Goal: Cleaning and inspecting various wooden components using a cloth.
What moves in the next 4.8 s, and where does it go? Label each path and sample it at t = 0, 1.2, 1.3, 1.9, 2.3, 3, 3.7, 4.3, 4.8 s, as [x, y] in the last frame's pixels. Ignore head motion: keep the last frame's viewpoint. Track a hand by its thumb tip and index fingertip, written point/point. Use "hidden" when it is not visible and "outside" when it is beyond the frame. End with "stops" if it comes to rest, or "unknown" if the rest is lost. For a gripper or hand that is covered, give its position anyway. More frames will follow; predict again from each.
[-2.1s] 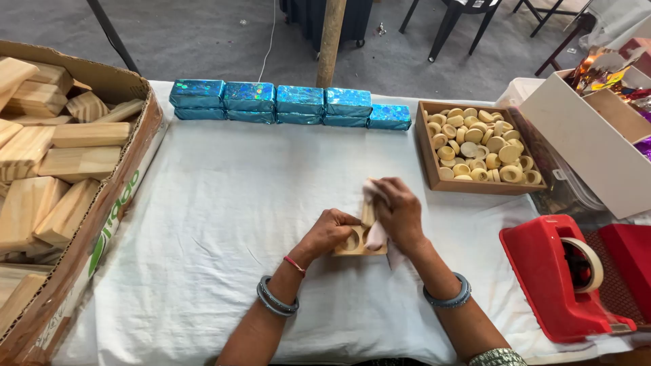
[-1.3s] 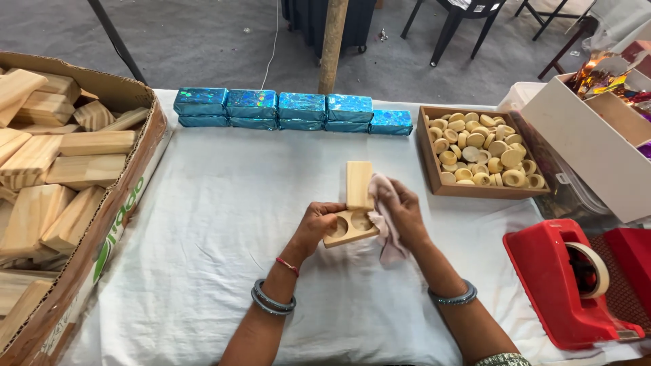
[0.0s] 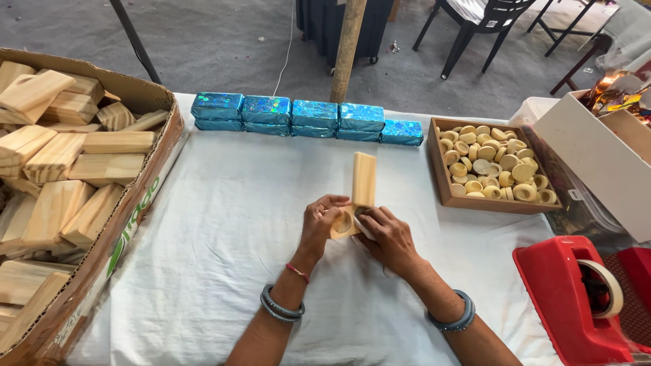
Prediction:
wooden two-well box with swivel lid: [356, 206] [374, 206] [375, 205] [374, 205] [366, 197] [364, 192] [364, 203] [354, 192] [355, 202]
pale pink cloth: [365, 230] [379, 241] [379, 243] [379, 242] [380, 233] [368, 261] [370, 238] [382, 240] [376, 224]
left hand: [340, 209]/[349, 199] [352, 206]/[364, 201] [360, 216]/[367, 204] [354, 207]/[374, 198] [351, 211]/[364, 190] [357, 212]/[355, 180] [354, 206]/[361, 188] [340, 197]/[351, 181] [354, 205]/[361, 199]
right hand: [355, 234]/[358, 217] [375, 215]/[381, 209] [377, 214]/[384, 214] [377, 214]/[382, 209] [385, 209]/[389, 205] [365, 224]/[358, 219] [372, 215]/[373, 203] [391, 208]/[380, 206] [374, 212]/[379, 214]

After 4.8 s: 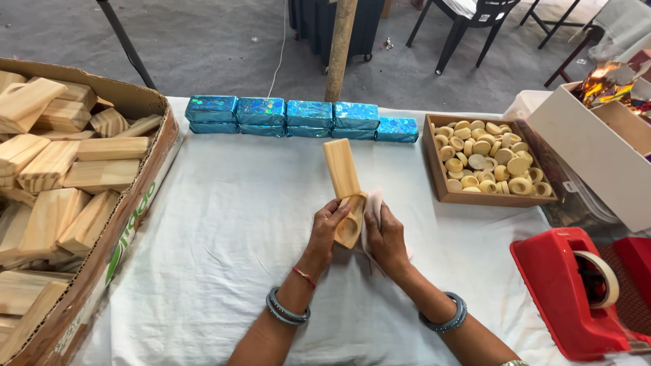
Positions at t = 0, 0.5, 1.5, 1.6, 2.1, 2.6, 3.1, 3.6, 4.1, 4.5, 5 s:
wooden two-well box with swivel lid: [349, 201] [336, 196] [329, 195] [340, 191] [350, 222] [345, 206] [347, 210] [362, 217] [356, 208] [372, 209] [371, 203]
pale pink cloth: [371, 224] [381, 232] [363, 236] [366, 237] [393, 246] [362, 218] [387, 233] [384, 242] [359, 260] [366, 259] [380, 251]
left hand: [348, 205]/[355, 198] [332, 196]/[344, 200] [332, 202]/[331, 200] [346, 206]/[349, 201] [346, 205]/[356, 198] [327, 203]/[343, 199] [332, 200]/[346, 204] [347, 203]/[357, 208] [334, 203]/[349, 206] [353, 211]/[356, 214] [342, 203]/[347, 204]
right hand: [369, 212]/[374, 213] [388, 198]/[383, 196] [351, 229]/[355, 212] [368, 214]/[367, 202] [394, 190]/[387, 194] [349, 225]/[353, 197] [400, 202]/[397, 196] [394, 197]/[392, 190] [347, 227]/[360, 200] [364, 219]/[367, 211] [384, 197]/[380, 203]

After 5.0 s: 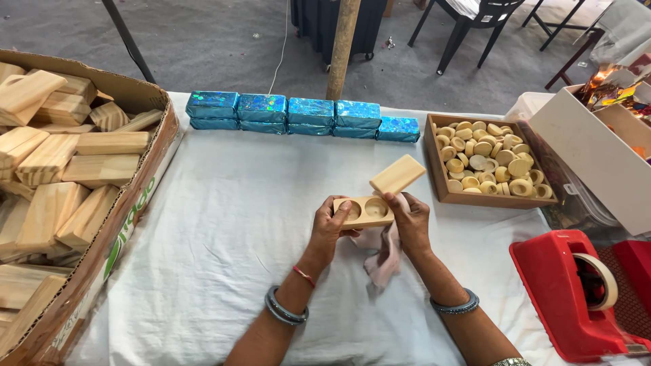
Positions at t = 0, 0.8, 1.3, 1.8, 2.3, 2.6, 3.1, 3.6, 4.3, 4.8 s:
wooden two-well box with swivel lid: [376, 201] [371, 191] [361, 192] [372, 193] [367, 194] [366, 195] [375, 191] [366, 195] [374, 198] [360, 221]
pale pink cloth: [384, 249] [377, 252] [382, 248] [383, 262] [381, 257] [382, 261] [381, 271] [379, 241] [388, 253] [400, 268]
left hand: [347, 201]/[352, 201] [356, 202]/[352, 195] [343, 195]/[342, 190] [359, 202]/[353, 195] [352, 197]/[349, 195] [343, 191]/[349, 197] [353, 197]/[358, 197] [345, 198]/[346, 198] [353, 199]/[354, 200] [346, 200]/[349, 210]
right hand: [389, 195]/[385, 201] [374, 207]/[377, 202] [382, 200]/[392, 190] [369, 216]/[368, 203] [367, 213]/[363, 202] [372, 215]/[365, 207] [359, 222]/[360, 206] [382, 207]/[374, 204] [377, 219]/[368, 214] [366, 213]/[362, 199]

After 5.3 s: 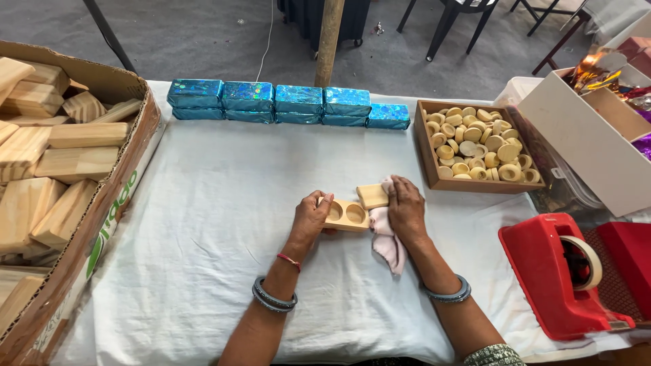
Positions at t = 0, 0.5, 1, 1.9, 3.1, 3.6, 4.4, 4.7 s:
wooden two-well box with swivel lid: [355, 209] [360, 211] [365, 209] [366, 210] [338, 187] [341, 201] [352, 204] [340, 208]
pale pink cloth: [387, 238] [384, 248] [386, 249] [387, 242] [382, 234] [381, 249] [396, 245] [359, 186]
left hand: [332, 192]/[334, 202] [355, 201]/[349, 200] [358, 206]/[353, 200] [354, 203]/[348, 202] [303, 185]/[308, 192] [316, 190]/[317, 197] [326, 193]/[324, 203] [327, 195]/[325, 203]
right hand: [392, 185]/[393, 176] [371, 191]/[372, 188] [375, 189]/[382, 184] [402, 181]/[401, 181] [398, 180]/[402, 170] [368, 213]/[353, 201] [401, 220]/[397, 207] [354, 202]/[347, 189]

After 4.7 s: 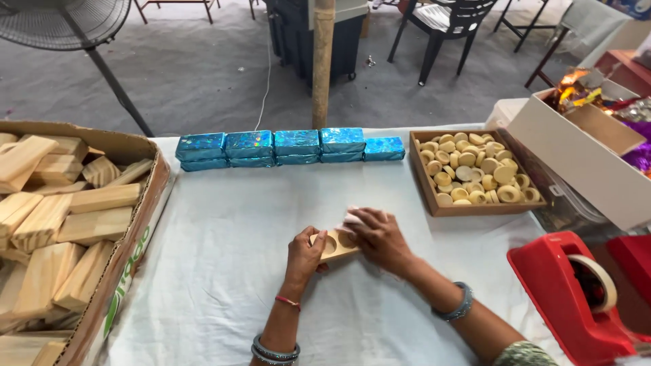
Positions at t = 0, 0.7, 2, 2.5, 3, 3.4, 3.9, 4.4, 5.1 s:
wooden two-well box with swivel lid: [340, 242] [346, 222] [342, 222] [355, 217] [336, 220] [362, 217] [338, 216] [327, 212] [330, 232]
pale pink cloth: [355, 220] [378, 247] [363, 240] [353, 237] [362, 252] [366, 263] [361, 252] [350, 270] [369, 271]
left hand: [325, 230]/[325, 238] [321, 225]/[324, 229] [320, 219]/[328, 221] [341, 232]/[339, 220] [314, 224]/[325, 223] [348, 238]/[344, 221] [324, 224]/[324, 217] [323, 225]/[321, 209] [327, 221]/[327, 207]
right hand: [352, 236]/[343, 223] [367, 223]/[362, 212] [357, 227]/[361, 222] [346, 251]/[347, 249] [364, 223]/[361, 213] [360, 237]/[355, 233] [363, 232]/[359, 224] [347, 243]/[344, 228] [351, 234]/[348, 223]

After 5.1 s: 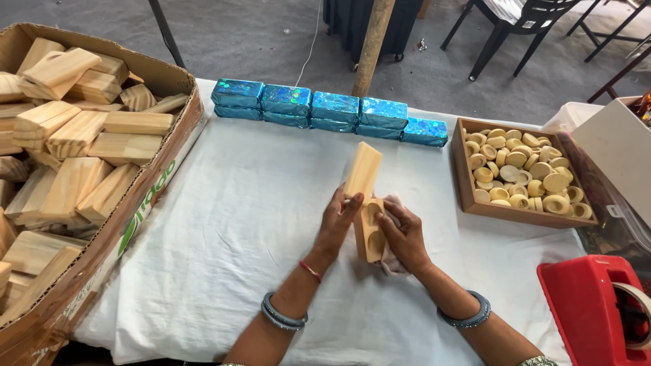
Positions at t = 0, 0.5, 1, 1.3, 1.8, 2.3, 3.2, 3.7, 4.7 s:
wooden two-well box with swivel lid: [366, 204] [341, 204] [338, 204] [330, 201] [327, 205] [331, 205] [332, 213] stops
pale pink cloth: [393, 254] [370, 222] [348, 245] [390, 239] [371, 223] [386, 241] [471, 253] stops
left hand: [360, 195]/[361, 182] [339, 187]/[345, 186] [326, 186]/[346, 197] [305, 178]/[330, 182] [307, 182]/[325, 181] [289, 183]/[277, 176] [295, 182]/[292, 186] [382, 224]/[380, 218] [389, 239]/[388, 236]
right hand: [380, 215]/[378, 203] [368, 232]/[359, 221] [354, 262]/[352, 261] [391, 220]/[388, 208] [343, 257]/[359, 209] [378, 218]/[387, 199] [487, 251]/[474, 231] [529, 184]/[529, 177] [490, 187]/[497, 172]

